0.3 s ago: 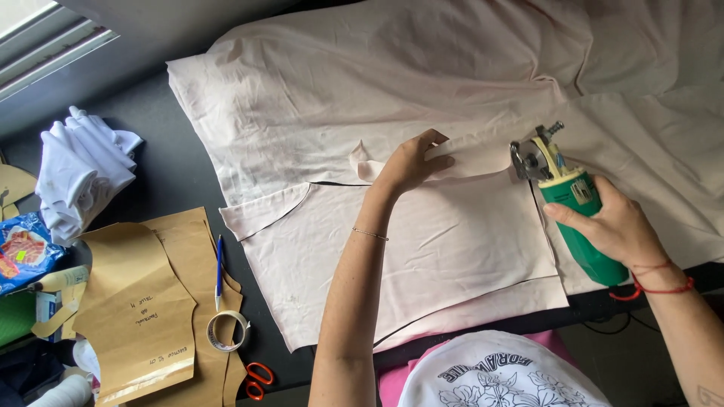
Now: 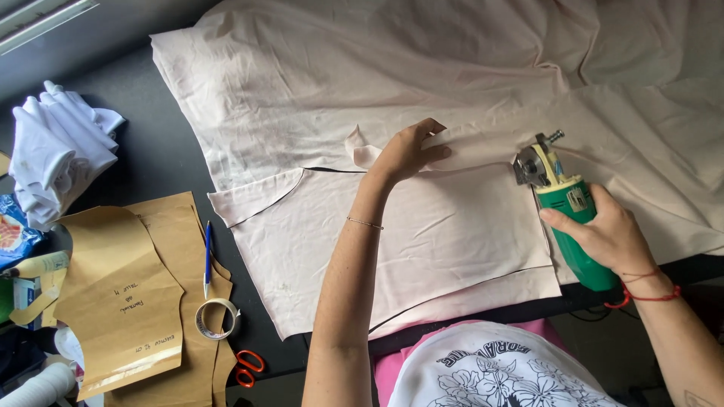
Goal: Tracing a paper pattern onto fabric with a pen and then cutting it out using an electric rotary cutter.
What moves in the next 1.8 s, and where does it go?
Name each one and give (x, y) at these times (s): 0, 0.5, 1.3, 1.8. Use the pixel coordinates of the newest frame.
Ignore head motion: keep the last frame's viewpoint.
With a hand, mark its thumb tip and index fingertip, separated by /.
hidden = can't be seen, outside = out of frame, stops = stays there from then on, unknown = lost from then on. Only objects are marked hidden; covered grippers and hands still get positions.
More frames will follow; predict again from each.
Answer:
green electric rotary cutter: (568, 215) (561, 180) (493, 300) (464, 336)
crumpled pale pink fabric scrap: (409, 150) (393, 177) (266, 195) (238, 346)
pale pink wedge-shaped fabric offcut: (252, 197) (252, 197) (233, 218) (212, 326)
left hand: (447, 154)/(443, 141) (394, 183)/(375, 183) (251, 215)/(240, 207) (247, 334)/(240, 342)
right hand: (548, 214)/(569, 206) (542, 181)/(566, 155) (477, 304)/(495, 282) (448, 338)/(462, 319)

